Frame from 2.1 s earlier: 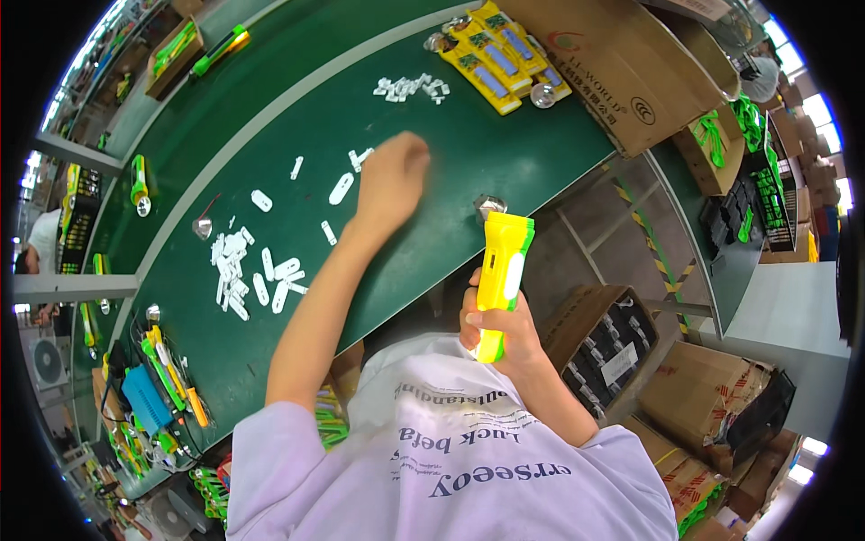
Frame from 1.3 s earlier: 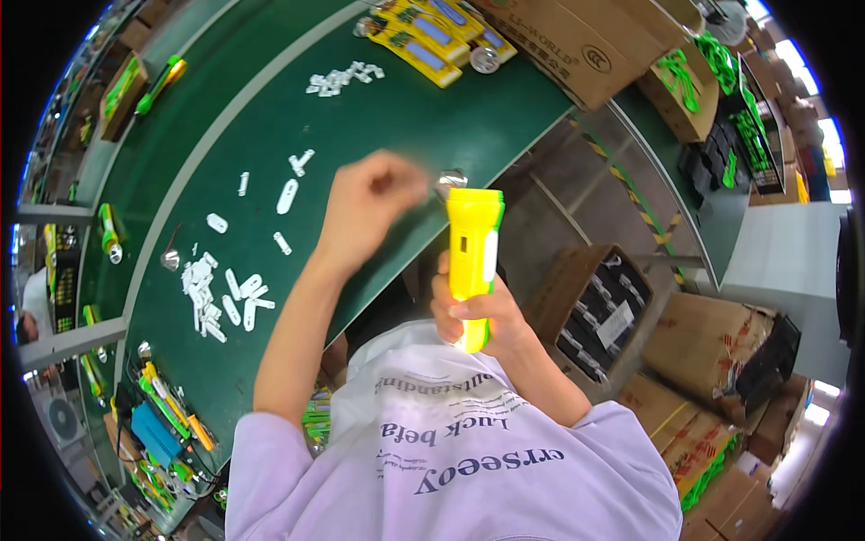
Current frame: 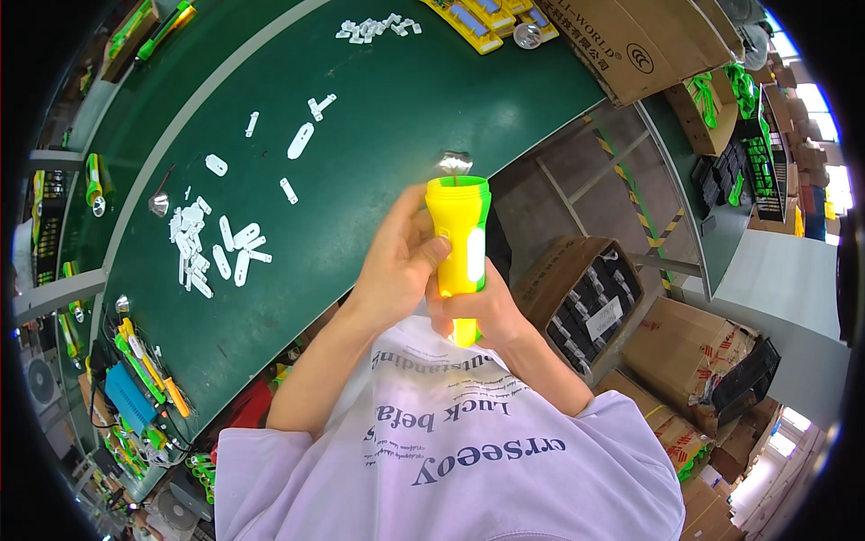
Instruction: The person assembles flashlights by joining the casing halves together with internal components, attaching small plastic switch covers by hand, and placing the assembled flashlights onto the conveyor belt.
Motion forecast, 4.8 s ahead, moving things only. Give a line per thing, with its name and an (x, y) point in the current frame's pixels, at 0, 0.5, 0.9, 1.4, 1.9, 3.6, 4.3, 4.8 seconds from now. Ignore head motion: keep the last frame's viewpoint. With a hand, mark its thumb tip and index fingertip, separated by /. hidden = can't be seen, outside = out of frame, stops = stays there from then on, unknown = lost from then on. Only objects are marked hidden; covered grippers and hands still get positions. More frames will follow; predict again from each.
green and yellow flashlight: (459, 254) (452, 256) (447, 261) (444, 261) (445, 263) (109, 148) stops
green and yellow flashlight: (165, 30) (165, 30) (165, 30) (165, 30) (165, 30) (162, 47) outside (400, 228)
left hand: (453, 230)/(451, 192) (436, 217)/(449, 203) (427, 223)/(445, 207) (422, 217)/(435, 201) (415, 222)/(434, 209) (158, 51)/(152, 31) (246, 23)/outside (424, 262)/(452, 238)
right hand: (440, 309)/(431, 282) (436, 303)/(425, 277) (426, 309)/(425, 277) (424, 309)/(419, 279) (421, 309)/(418, 287) (456, 184)/(455, 175) (446, 177)/(449, 162) (463, 205)/(422, 192)

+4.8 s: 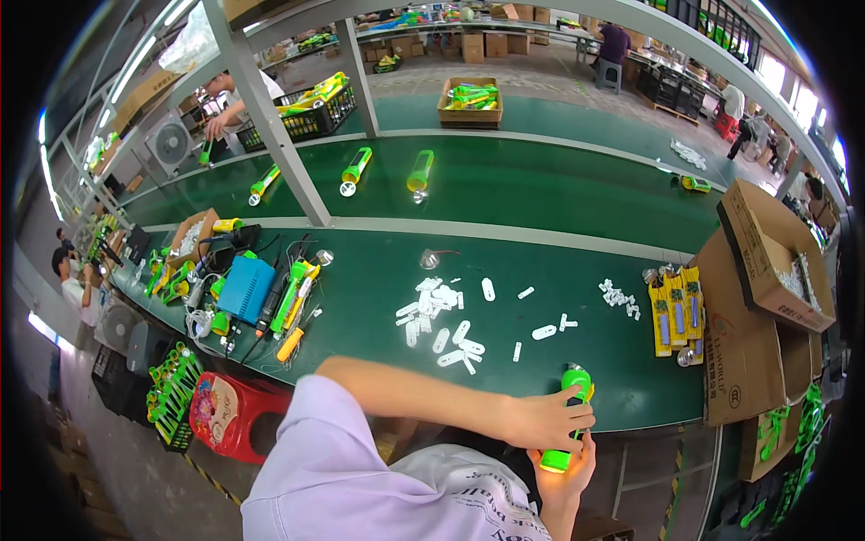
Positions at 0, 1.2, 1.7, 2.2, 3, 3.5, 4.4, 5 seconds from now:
green and yellow flashlight: (566, 419) (596, 423) (602, 426) (604, 428) (602, 429) (599, 429) (596, 429) (590, 434)
left hand: (549, 446)/(577, 444) (544, 422)/(550, 395) (550, 431)/(557, 397) (555, 438)/(562, 399) (554, 443)/(566, 397) (551, 443)/(563, 400) (546, 447)/(562, 403) (551, 440)/(575, 431)
right hand: (592, 432)/(577, 410) (580, 429)/(559, 412) (579, 430)/(564, 417) (572, 428)/(561, 414) (574, 428)/(558, 415) (575, 431)/(558, 416) (570, 433)/(556, 417) (537, 458)/(562, 427)

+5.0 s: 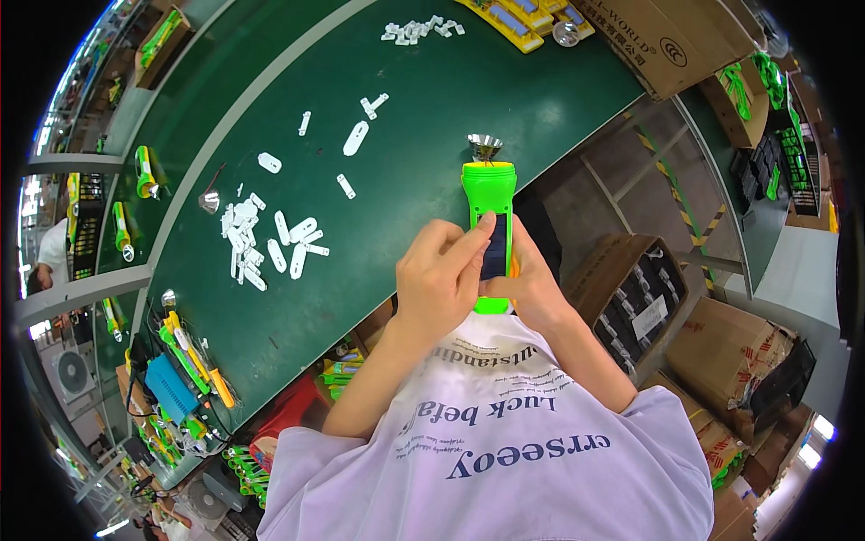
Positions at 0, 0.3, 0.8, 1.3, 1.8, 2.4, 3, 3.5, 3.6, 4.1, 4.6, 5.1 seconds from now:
green and yellow flashlight: (491, 237) (510, 233) (527, 227) (532, 232) (519, 233) (520, 238) (511, 241) (504, 243) (502, 245) (491, 243) (497, 239) (526, 225)
white oval switch cover: hidden hidden hidden (234, 220) (361, 220) (394, 225) (491, 230) (487, 241) (484, 242) (490, 256) (496, 269) (531, 219)
left hand: (476, 249)/(491, 219) (469, 252)/(507, 221) (224, 234)/(221, 225) (242, 219)/(237, 213) (355, 235)/(354, 215) (392, 237)/(396, 214) (493, 244)/(482, 217) (491, 229)/(483, 224) (492, 227)/(484, 227) (504, 236)/(479, 220) (499, 241)/(480, 231) (384, 84)/(376, 81)
right hand: (478, 284)/(476, 220) (475, 263)/(497, 223) (496, 260)/(511, 223) (501, 263)/(515, 223) (489, 266)/(502, 226) (487, 278)/(502, 232) (486, 287)/(489, 232) (484, 287)/(482, 232) (478, 287)/(481, 232) (473, 280)/(498, 254) (476, 288)/(492, 253) (504, 253)/(501, 219)

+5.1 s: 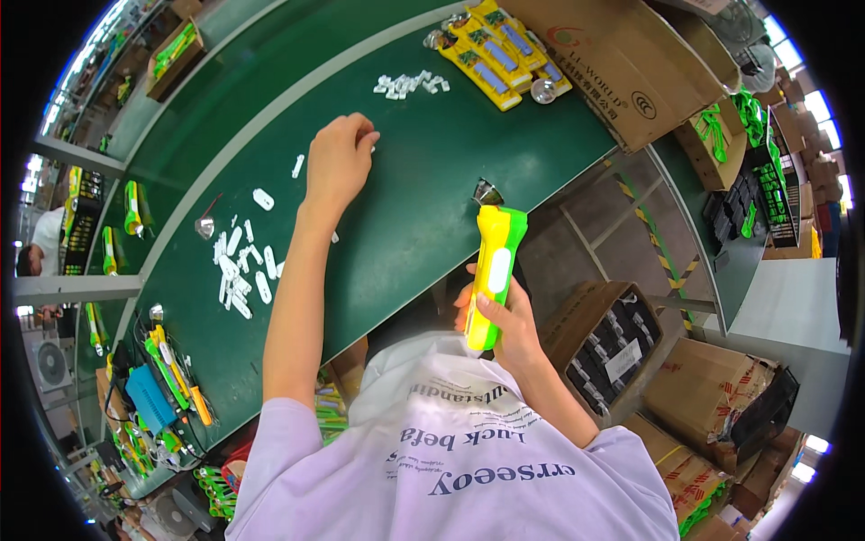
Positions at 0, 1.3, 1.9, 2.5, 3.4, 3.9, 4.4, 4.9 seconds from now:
green and yellow flashlight: (493, 276) (502, 282) (495, 286) (491, 288) (468, 298) (467, 299) (440, 300) (429, 322)
white oval switch cover: (499, 270) (522, 271) (513, 282) (506, 293) (480, 294) (479, 295) (455, 314) hidden
small white switch button: (372, 147) (485, 258) (479, 287) (478, 278) hidden hidden hidden hidden
left hand: (375, 136)/(369, 132) (474, 253)/(482, 250) (471, 286)/(468, 281) (472, 276)/(462, 253) (447, 266)/(465, 256) (447, 268)/(464, 261) (414, 321)/(395, 256) (413, 362)/(401, 315)
right hand: (471, 301)/(472, 270) (509, 311)/(476, 286) (496, 325)/(464, 295) (476, 332)/(459, 299) (456, 331)/(448, 309) unknown

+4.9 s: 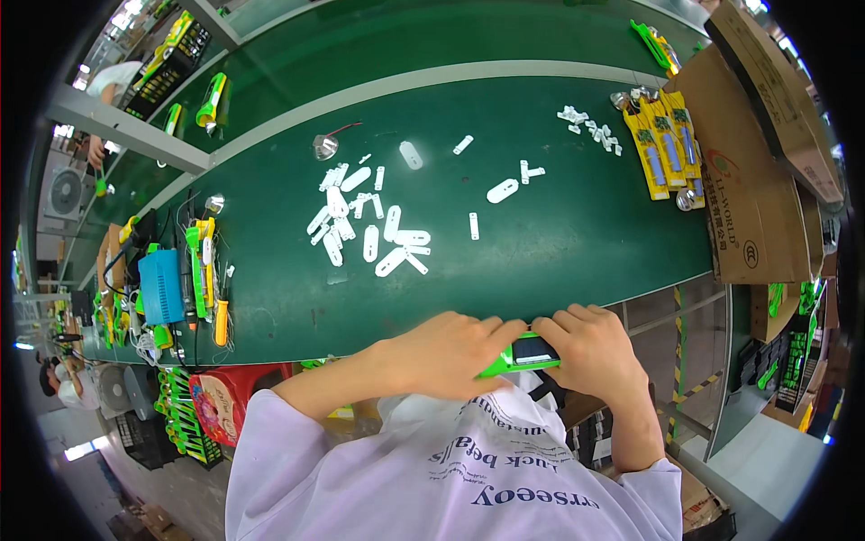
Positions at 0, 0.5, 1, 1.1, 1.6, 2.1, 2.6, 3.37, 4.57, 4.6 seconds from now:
green and yellow flashlight: (520, 353) (311, 52) (290, 36) (289, 38) (272, 49) (260, 51) stops
green and yellow flashlight: hidden hidden hidden hidden outside outside outside outside (532, 339) (532, 338)
left hand: (504, 387)/(510, 339) (321, 61)/(300, 76) (296, 34)/(275, 48) (295, 38)/(277, 51) (278, 48)/(263, 56) (312, 17)/outside (566, 15)/outside outside (523, 374)/(521, 318) (522, 373)/(521, 317)
right hand: (555, 355)/(543, 327) (576, 271)/(585, 254) (582, 286)/(584, 269) (582, 287)/(584, 270) (576, 285)/(578, 269) (568, 280)/(572, 266) (595, 265)/(615, 239) (601, 268)/(623, 240) (564, 322)/(537, 314) (566, 321)/(539, 313)

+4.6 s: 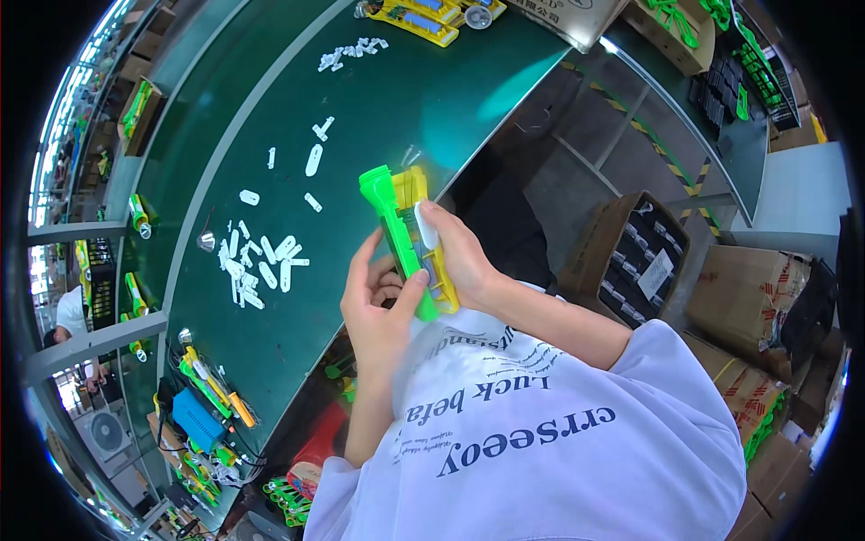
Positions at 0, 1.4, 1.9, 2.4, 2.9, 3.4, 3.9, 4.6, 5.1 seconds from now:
green and yellow flashlight: (409, 241) (425, 221) (447, 212) (454, 218) (457, 219) (460, 224) (456, 231) (458, 232) (445, 226)
white oval switch cover: hidden hidden hidden (232, 240) (360, 244) (388, 235) (422, 224) (439, 228) hidden
left hand: (421, 276)/(382, 233) (440, 261)/(407, 221) (341, 248)/(334, 233) (238, 239)/(235, 237) (352, 243)/(360, 222) (358, 252)/(361, 227) (424, 237)/(414, 217) (440, 226)/(433, 218) (434, 227)/(429, 226)
right hand: (422, 204)/(398, 218) (427, 195)/(408, 201) (426, 246)/(429, 205) (427, 248)/(436, 204) (434, 247)/(439, 204) (439, 254)/(441, 207) (441, 264)/(434, 212) (441, 261)/(436, 215) (439, 273)/(451, 241)

